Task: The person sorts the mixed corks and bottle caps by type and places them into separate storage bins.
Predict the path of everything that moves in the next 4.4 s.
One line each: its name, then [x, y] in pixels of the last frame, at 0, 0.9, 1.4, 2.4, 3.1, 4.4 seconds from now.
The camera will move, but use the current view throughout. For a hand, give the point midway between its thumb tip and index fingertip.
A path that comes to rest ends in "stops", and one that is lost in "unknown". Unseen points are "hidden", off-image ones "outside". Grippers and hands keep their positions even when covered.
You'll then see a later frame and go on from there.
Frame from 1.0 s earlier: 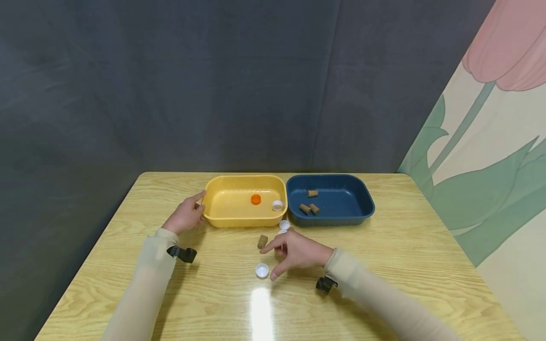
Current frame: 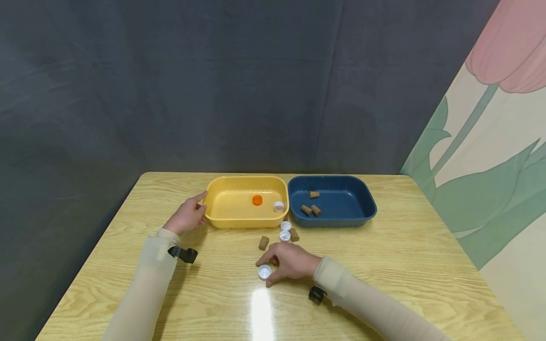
large white bottle cap: [264, 272] [266, 272] [268, 271] [267, 236] [265, 204] [261, 182]
right hand: [267, 277] [270, 277] [272, 275] [272, 242] [270, 208] [265, 184]

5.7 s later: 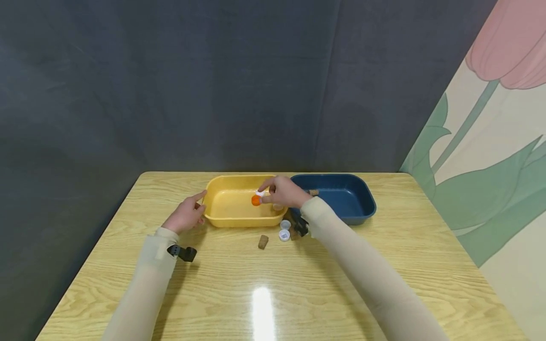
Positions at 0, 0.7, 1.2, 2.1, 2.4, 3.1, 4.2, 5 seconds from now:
brown cork: [263, 242] [263, 242] [263, 242] [263, 242] [263, 242] [267, 238] [290, 200] [310, 180]
right hand: [265, 197] [264, 241] [267, 244] [265, 247] [265, 245] [269, 240] [293, 204] [313, 182]

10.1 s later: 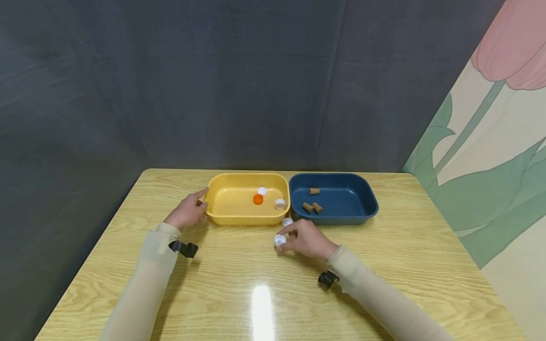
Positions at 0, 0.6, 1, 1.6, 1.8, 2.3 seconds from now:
small white bottle cap: [280, 241] [281, 227] [280, 211] [273, 190] [271, 185] [265, 183]
right hand: [283, 243] [285, 231] [284, 214] [277, 193] [274, 189] [269, 187]

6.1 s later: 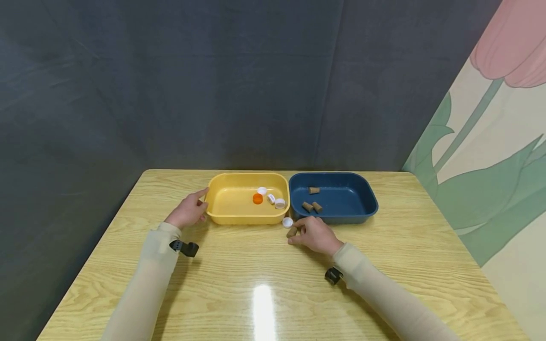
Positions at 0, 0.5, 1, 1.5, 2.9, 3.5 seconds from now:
brown cork: [293, 231] [292, 232] [296, 224] [307, 210] [322, 175] hidden
right hand: [295, 240] [295, 239] [301, 227] [311, 214] [325, 180] [324, 182]

